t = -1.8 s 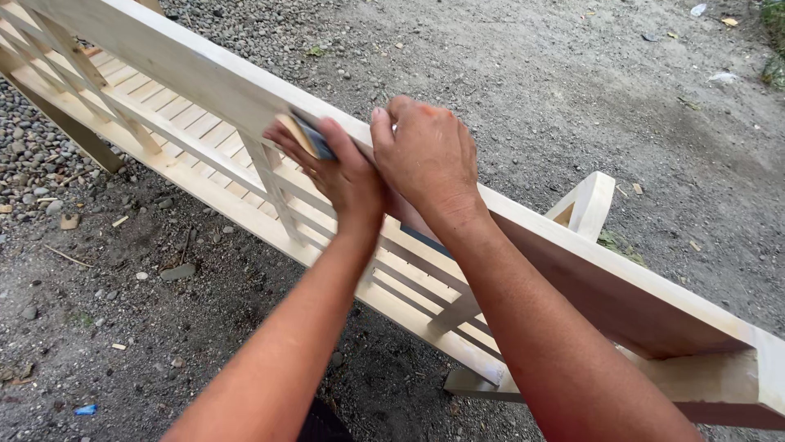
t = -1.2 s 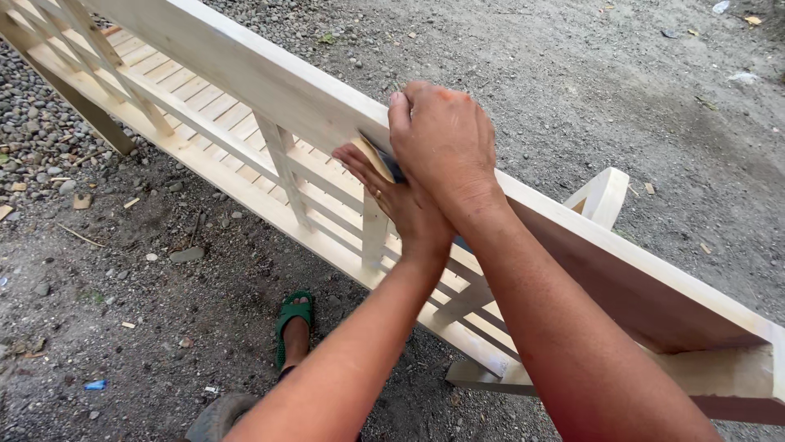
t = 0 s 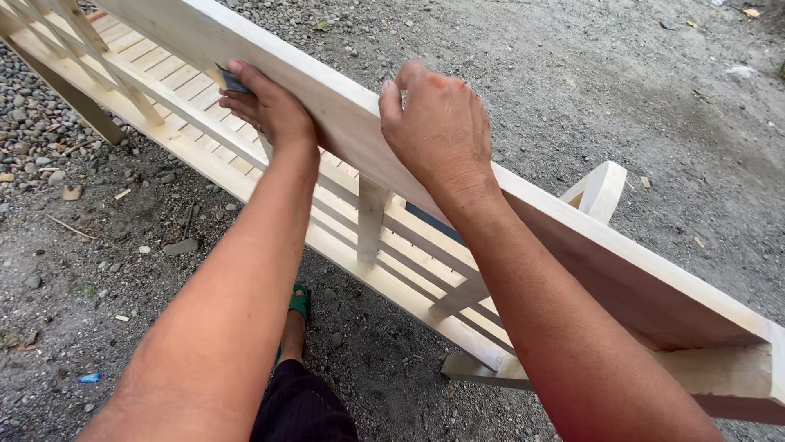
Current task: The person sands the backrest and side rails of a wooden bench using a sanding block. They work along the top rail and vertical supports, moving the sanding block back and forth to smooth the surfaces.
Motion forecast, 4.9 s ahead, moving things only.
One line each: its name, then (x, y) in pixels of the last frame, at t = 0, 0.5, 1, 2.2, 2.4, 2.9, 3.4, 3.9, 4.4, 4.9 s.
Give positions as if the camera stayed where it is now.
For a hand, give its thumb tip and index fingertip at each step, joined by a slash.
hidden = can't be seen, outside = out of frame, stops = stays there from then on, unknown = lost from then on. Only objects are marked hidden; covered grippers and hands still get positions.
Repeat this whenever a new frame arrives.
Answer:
folded dark sandpaper with tan backing: (231, 80) (384, 152) (253, 56) (334, 111) (281, 61) (336, 88) (284, 60) (300, 65) (324, 66) (505, 158)
left hand: (232, 60)/(217, 88) (447, 149)/(343, 147) (266, 43)/(237, 73) (358, 103)/(294, 111) (298, 48)/(252, 61) (366, 77)/(303, 90) (310, 49)/(261, 70) (321, 51)/(277, 74) (356, 62)/(298, 80) (538, 166)/(474, 113)
right hand: (391, 88)/(404, 96) (393, 70)/(407, 94) (396, 77)/(410, 100) (391, 76)/(404, 100) (387, 76)/(404, 99) (434, 114)/(449, 70) (505, 163)/(532, 125) (517, 171)/(543, 122) (519, 175)/(540, 119) (550, 276)/(571, 230)

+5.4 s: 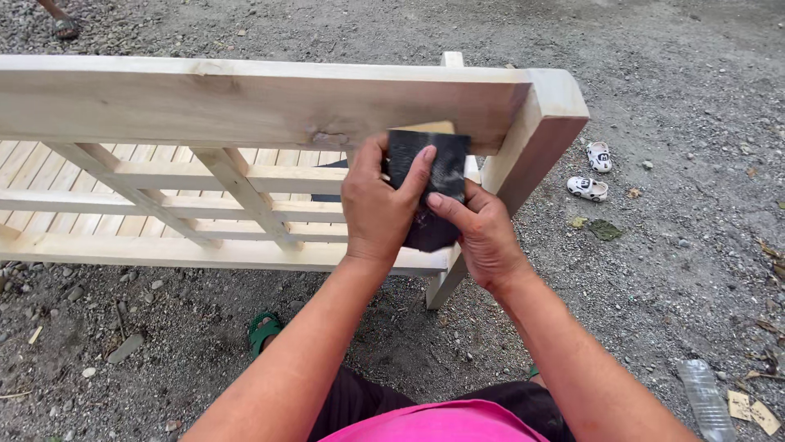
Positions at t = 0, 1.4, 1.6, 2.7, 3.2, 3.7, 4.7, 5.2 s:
folded dark sandpaper with tan backing: (429, 178) (567, 149) (534, 200) (549, 183) (538, 205) (565, 162) (389, 153) (394, 130)
left hand: (421, 149)/(394, 136) (437, 74)/(435, 40) (477, 81)/(471, 39) (477, 87)/(473, 42) (476, 91)/(472, 40) (395, 73)/(357, 16) (337, 68)/(306, 17) (332, 81)/(271, 28)
right hand: (435, 199)/(432, 190) (549, 184)/(560, 147) (532, 204)/(527, 168) (531, 199)/(542, 160) (526, 209)/(530, 169) (542, 198)/(548, 156) (412, 167)/(380, 141) (422, 146)/(383, 116)

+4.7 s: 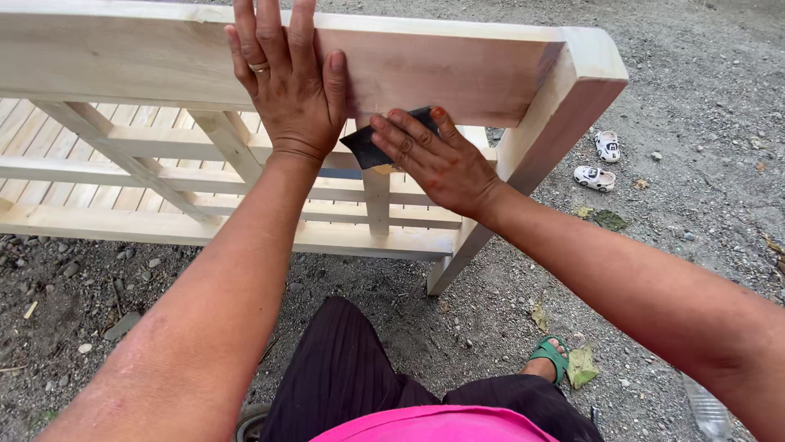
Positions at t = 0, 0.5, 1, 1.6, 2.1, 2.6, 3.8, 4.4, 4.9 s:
folded dark sandpaper with tan backing: (390, 139) (396, 114) (371, 95) (359, 97) (273, 116) (238, 115) (263, 68) (342, 40) (304, 56)
left hand: (338, 47)/outside (332, 61)/(268, 3) (300, 76)/(215, 39) (300, 86)/(229, 38) (150, 74)/(70, 47) (149, 85)/(101, 55) (161, 59)/(90, 37) outside (161, 16)/(171, 2)
right hand: (414, 153)/(381, 126) (424, 131)/(385, 99) (383, 136)/(364, 87) (370, 139)/(348, 89) (302, 157)/(262, 108) (275, 148)/(215, 103) (299, 110)/(252, 54) (352, 80)/(336, 13) (330, 81)/(302, 31)

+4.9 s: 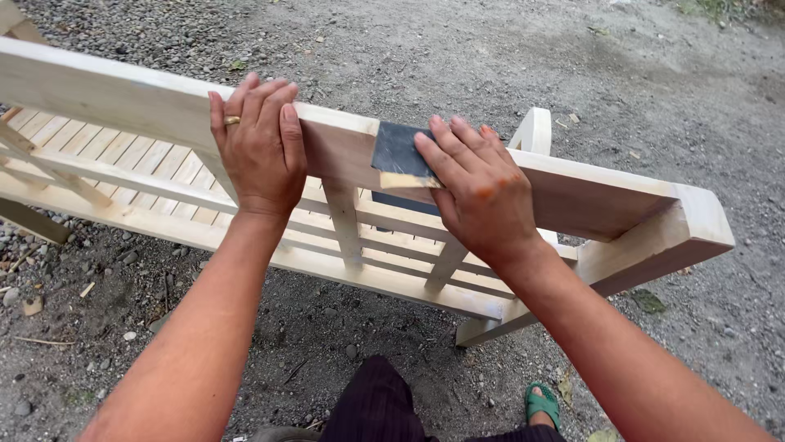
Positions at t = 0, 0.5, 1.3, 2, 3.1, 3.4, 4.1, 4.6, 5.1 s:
folded dark sandpaper with tan backing: (415, 156) (387, 144) (409, 153) (481, 169) (449, 154) (450, 136) (404, 117) (365, 101) (479, 189)
left hand: (290, 106)/(296, 89) (287, 102)/(292, 89) (265, 106)/(264, 94) (270, 99)/(263, 85) (267, 101)/(262, 92) (275, 98)/(265, 104) (280, 106)/(198, 98) (436, 146)/(355, 162) (538, 153)/(433, 226)
right hand: (433, 178)/(419, 136) (406, 178)/(395, 124) (425, 188)/(425, 130) (491, 196)/(493, 142) (463, 181)/(455, 131) (465, 157)/(462, 146) (449, 174)/(431, 201) (401, 127)/(367, 160) (533, 205)/(478, 250)

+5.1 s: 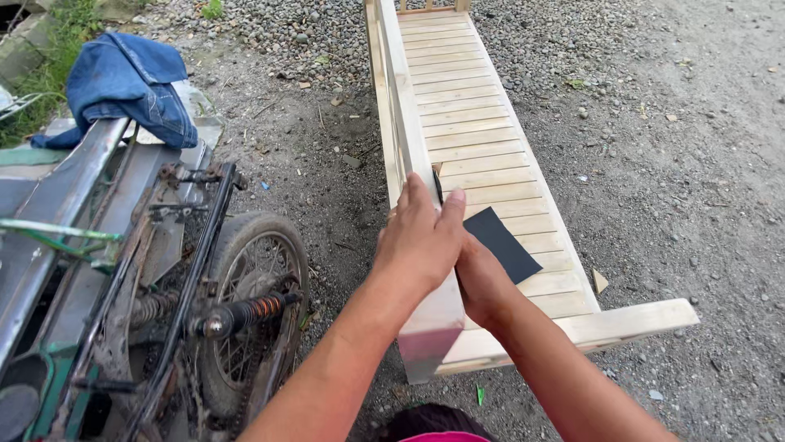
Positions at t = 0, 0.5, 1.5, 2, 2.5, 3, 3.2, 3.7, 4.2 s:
folded dark sandpaper with tan backing: (438, 185) (385, 200) (323, 219) (347, 129) (340, 202) (331, 220) (336, 272) (337, 164) (340, 176)
left hand: (459, 190)/(407, 173) (342, 179)/(382, 212) (307, 282)/(304, 307) (318, 273)/(307, 290) (313, 281)/(303, 299) (321, 280)/(310, 306) (320, 278)/(306, 304) (317, 285)/(304, 306) (316, 284)/(304, 309)
right hand: (442, 217)/(414, 212) (395, 236)/(408, 180) (348, 239)/(330, 207) (359, 146)/(349, 123) (362, 211)/(335, 192) (349, 235)/(332, 215) (370, 280)/(342, 260) (353, 176)/(340, 157) (361, 188)/(342, 168)

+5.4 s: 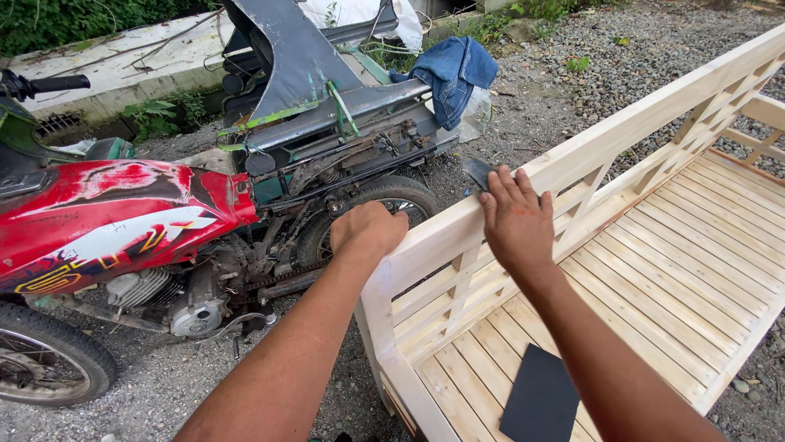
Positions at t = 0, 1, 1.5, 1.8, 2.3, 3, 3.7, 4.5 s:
folded dark sandpaper with tan backing: (482, 176) (530, 158) (495, 182) (523, 156) (495, 172) (500, 164) (490, 149) (486, 171)
left hand: (403, 216)/(381, 229) (403, 216)/(383, 229) (403, 216)/(382, 231) (404, 217)/(382, 233) (404, 215)/(383, 229) (407, 205)/(390, 218) (383, 175)/(386, 181) (383, 184)/(384, 192)
right hand: (487, 198)/(495, 178) (530, 170)/(537, 157) (494, 204)/(503, 184) (527, 167)/(534, 155) (495, 191)/(505, 172) (498, 179)/(509, 163) (486, 163)/(496, 148) (483, 187)/(493, 169)

